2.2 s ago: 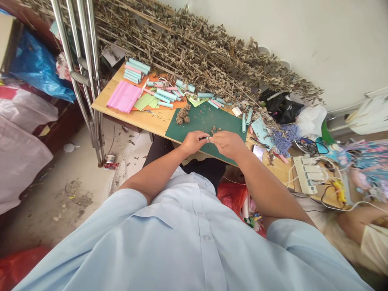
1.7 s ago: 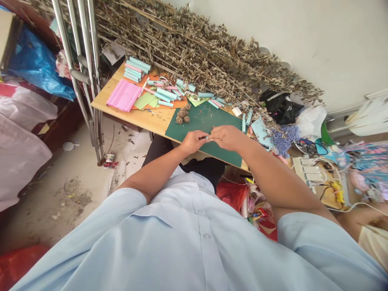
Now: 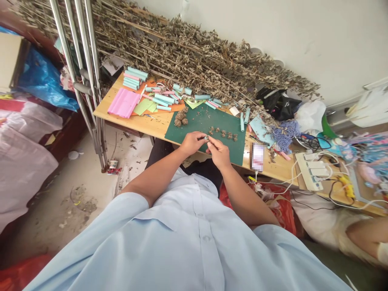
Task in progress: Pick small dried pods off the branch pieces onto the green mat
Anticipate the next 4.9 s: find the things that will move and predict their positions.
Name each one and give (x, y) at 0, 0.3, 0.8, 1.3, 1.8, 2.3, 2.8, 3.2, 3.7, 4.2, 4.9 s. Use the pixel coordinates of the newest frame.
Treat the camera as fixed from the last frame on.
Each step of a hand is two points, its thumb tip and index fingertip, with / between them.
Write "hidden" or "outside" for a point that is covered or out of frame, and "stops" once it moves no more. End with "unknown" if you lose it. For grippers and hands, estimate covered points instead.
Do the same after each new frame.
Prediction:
light blue paper tube: (206, 138) (206, 138) (205, 138) (206, 138) (205, 138) (205, 138) (203, 134) (208, 145) (212, 155) (213, 155) (211, 151)
left hand: (207, 140)/(209, 139) (206, 140)/(209, 138) (206, 140)/(208, 139) (206, 140)/(208, 139) (206, 139)/(207, 140) (206, 139)/(208, 139) (205, 126)/(204, 131) (211, 138)/(211, 142) (217, 148)/(217, 151) (217, 151)/(218, 154) (215, 146)/(217, 150)
right hand: (208, 143)/(206, 136) (208, 144)/(206, 135) (209, 143)/(206, 137) (209, 142)/(207, 135) (207, 143)/(206, 134) (208, 143)/(206, 137) (211, 150)/(212, 141) (205, 160)/(217, 134) (206, 165)/(222, 138) (206, 166)/(221, 140) (207, 164)/(223, 137)

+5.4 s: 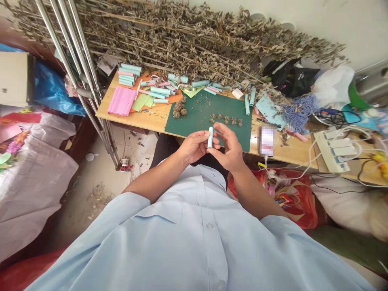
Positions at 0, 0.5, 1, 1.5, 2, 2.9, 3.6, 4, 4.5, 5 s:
light blue paper tube: (210, 137) (205, 130) (206, 130) (205, 129) (207, 133) (208, 132) (208, 133) (211, 135) (214, 145) (215, 147)
left hand: (212, 132)/(215, 135) (204, 125)/(208, 125) (207, 125)/(209, 126) (205, 125)/(207, 126) (207, 124)/(207, 125) (206, 124)/(207, 124) (208, 126)/(210, 126) (211, 127)/(212, 128) (219, 138)/(220, 137) (220, 143)/(221, 140)
right hand: (208, 151)/(221, 125) (213, 141)/(214, 136) (212, 141)/(212, 137) (211, 142)/(212, 135) (213, 143)/(213, 139) (215, 144)/(212, 140) (215, 144)/(217, 135) (215, 142)/(216, 140) (210, 162)/(223, 123) (208, 163)/(226, 127)

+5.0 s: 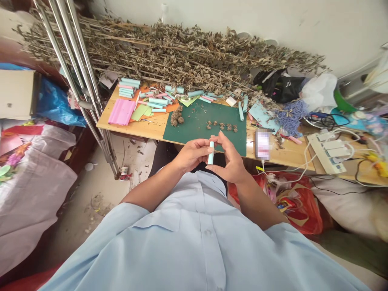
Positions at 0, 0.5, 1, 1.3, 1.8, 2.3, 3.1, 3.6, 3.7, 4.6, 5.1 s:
light blue paper tube: (211, 153) (209, 151) (208, 149) (209, 147) (212, 142) (213, 134) (202, 129) (207, 133) (207, 133) (210, 126) (210, 126)
left hand: (215, 148)/(217, 146) (215, 150)/(214, 148) (215, 151)/(213, 148) (215, 148)/(214, 146) (218, 140)/(214, 142) (218, 140)/(215, 138) (206, 125)/(204, 123) (209, 129)/(206, 123) (210, 130)/(206, 124) (211, 128)/(211, 127) (210, 126)/(211, 127)
right hand: (206, 168)/(220, 133) (204, 167)/(217, 133) (203, 164)/(215, 132) (205, 161)/(217, 129) (206, 155)/(220, 124) (225, 137)/(227, 129) (210, 139)/(212, 125) (203, 143)/(210, 119) (202, 144)/(212, 118) (207, 135)/(214, 115) (206, 134)/(212, 117)

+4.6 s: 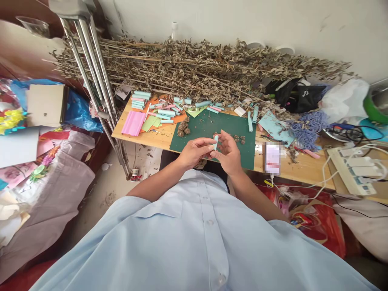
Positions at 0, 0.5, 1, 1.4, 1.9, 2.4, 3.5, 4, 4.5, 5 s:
light blue paper tube: (215, 143) (214, 142) (214, 142) (212, 147) (212, 150) (210, 153) (140, 95) stops
left hand: (215, 147)/(216, 143) (214, 144)/(215, 144) (213, 144)/(215, 145) (216, 147)/(213, 142) (217, 152)/(216, 149) (218, 154)/(216, 153) (133, 102)/(137, 100) (132, 103)/(133, 100) (206, 153)/(207, 151) (206, 141)/(210, 145)
right hand: (211, 152)/(220, 131) (210, 151)/(218, 132) (209, 152)/(219, 132) (206, 158)/(218, 136) (206, 163)/(224, 139) (205, 161)/(218, 142) (216, 150)/(225, 138) (218, 149)/(224, 141) (215, 151)/(214, 149) (206, 160)/(210, 146)

